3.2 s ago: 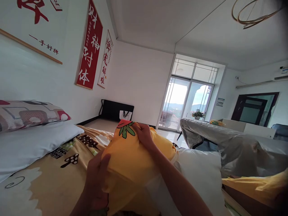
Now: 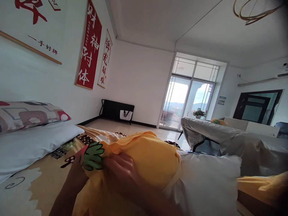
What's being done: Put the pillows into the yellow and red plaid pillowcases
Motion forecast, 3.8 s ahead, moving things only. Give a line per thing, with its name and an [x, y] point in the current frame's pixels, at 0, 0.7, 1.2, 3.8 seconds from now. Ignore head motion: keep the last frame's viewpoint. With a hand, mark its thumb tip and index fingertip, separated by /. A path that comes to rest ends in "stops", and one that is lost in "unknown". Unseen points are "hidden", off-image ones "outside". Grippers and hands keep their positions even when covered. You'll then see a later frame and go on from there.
yellow carrot-print pillowcase: [133, 165] [128, 170] [129, 171] [131, 169]
white pillow: [198, 183] [198, 182] [199, 181] [184, 174]
right hand: [107, 166]/[101, 167] [128, 146]/[128, 150] [135, 148]/[138, 154] [129, 130]/[136, 139]

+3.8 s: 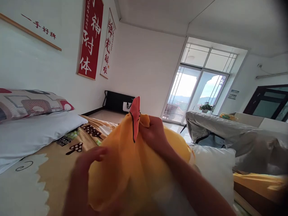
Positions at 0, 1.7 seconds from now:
yellow carrot-print pillowcase: [133, 165] [121, 157]
white pillow: [198, 177] [180, 187]
right hand: [132, 122]/[140, 132] [132, 119]/[137, 123]

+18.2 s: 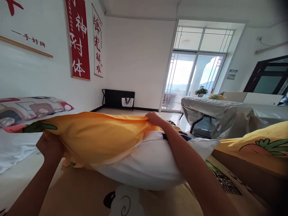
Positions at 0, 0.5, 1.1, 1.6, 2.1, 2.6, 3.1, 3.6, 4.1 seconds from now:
yellow carrot-print pillowcase: [92, 137] [89, 137] [83, 137] [84, 133] [90, 130] [92, 128] [88, 130] [89, 133] [90, 133]
white pillow: [146, 162] [144, 160] [142, 158] [134, 156] [135, 157] [132, 152] [135, 143] stops

